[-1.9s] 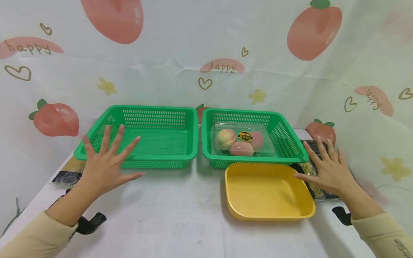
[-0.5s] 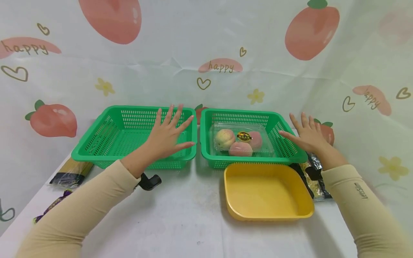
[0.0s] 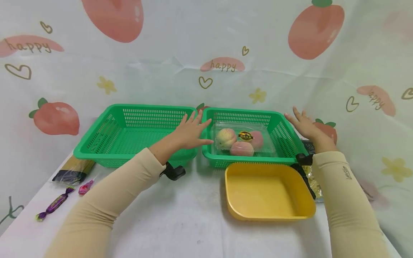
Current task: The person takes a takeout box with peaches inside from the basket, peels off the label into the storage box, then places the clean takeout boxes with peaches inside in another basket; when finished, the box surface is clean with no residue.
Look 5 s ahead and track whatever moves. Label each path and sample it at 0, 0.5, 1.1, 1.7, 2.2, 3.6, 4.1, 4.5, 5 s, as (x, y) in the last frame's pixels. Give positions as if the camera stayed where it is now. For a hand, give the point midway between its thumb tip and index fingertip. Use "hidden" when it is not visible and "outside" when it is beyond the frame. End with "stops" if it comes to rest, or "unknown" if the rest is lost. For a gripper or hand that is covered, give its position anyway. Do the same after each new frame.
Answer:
clear plastic takeout box with peaches: (243, 140) (243, 140) (243, 140) (243, 140) (247, 140) (248, 133) (240, 125) (231, 124) (205, 140)
round black and gold label sticker: (245, 136) (245, 136) (245, 136) (245, 136) (248, 136) (251, 127) (242, 117) (231, 115) (206, 130)
left hand: (211, 130) (226, 126) (223, 118) (221, 122) (224, 126) (221, 112) (207, 106) (192, 107) (165, 120)
right hand: (290, 110) (285, 119) (286, 131) stops

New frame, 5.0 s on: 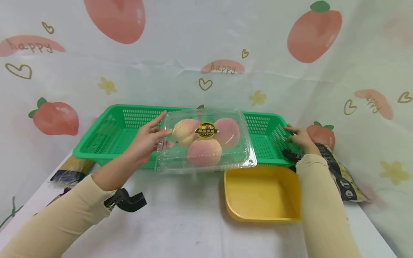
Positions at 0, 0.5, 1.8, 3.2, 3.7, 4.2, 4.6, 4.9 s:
clear plastic takeout box with peaches: (205, 140) (184, 171) (180, 202) (185, 199) stops
round black and gold label sticker: (206, 130) (186, 162) (183, 194) (188, 190) stops
left hand: (165, 120) (142, 147) (141, 181) (152, 177) (164, 178) stops
right hand: (285, 133) (284, 132) (285, 132) (256, 124) (235, 132) (202, 151) (186, 177) (181, 183)

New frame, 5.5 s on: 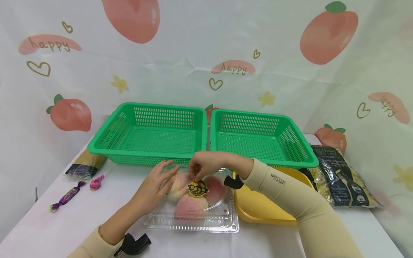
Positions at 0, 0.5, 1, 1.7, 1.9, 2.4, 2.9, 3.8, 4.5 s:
round black and gold label sticker: (197, 188) (197, 189) (197, 188) (197, 187) (198, 187) (200, 186) (208, 169) (224, 174) (248, 183)
right hand: (193, 183) (195, 182) (195, 182) (197, 182) (197, 181) (201, 181) (212, 166) (229, 172) (253, 181)

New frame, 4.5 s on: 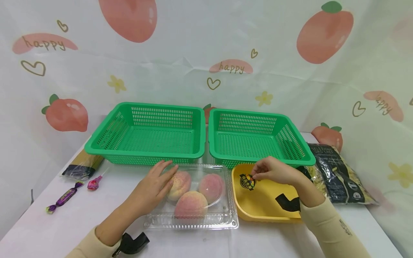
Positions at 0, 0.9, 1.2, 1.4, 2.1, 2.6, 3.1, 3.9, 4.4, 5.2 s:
round black and gold label sticker: (247, 181) (262, 190) stops
right hand: (252, 179) (266, 187) (267, 187) (268, 187) (268, 186) (267, 182) (259, 168) (233, 144) (213, 126) (195, 110)

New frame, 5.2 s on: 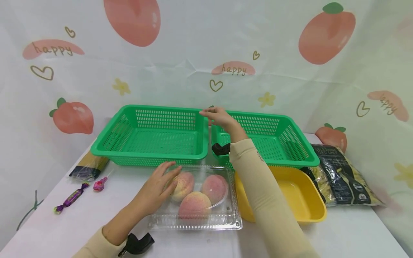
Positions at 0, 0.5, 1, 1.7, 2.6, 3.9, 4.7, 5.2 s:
clear plastic takeout box with peaches: (196, 197) (196, 197) (196, 197) (196, 197) (195, 197) (167, 208) (138, 167) (147, 140)
right hand: (198, 112) (194, 110) (194, 119) (199, 121) stops

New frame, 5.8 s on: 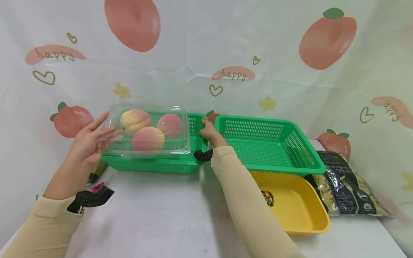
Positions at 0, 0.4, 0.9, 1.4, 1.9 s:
clear plastic takeout box with peaches: (148, 130) (154, 127) (159, 129) (164, 131) (168, 133)
left hand: (105, 118) (117, 114) (129, 113) (138, 115) (142, 119)

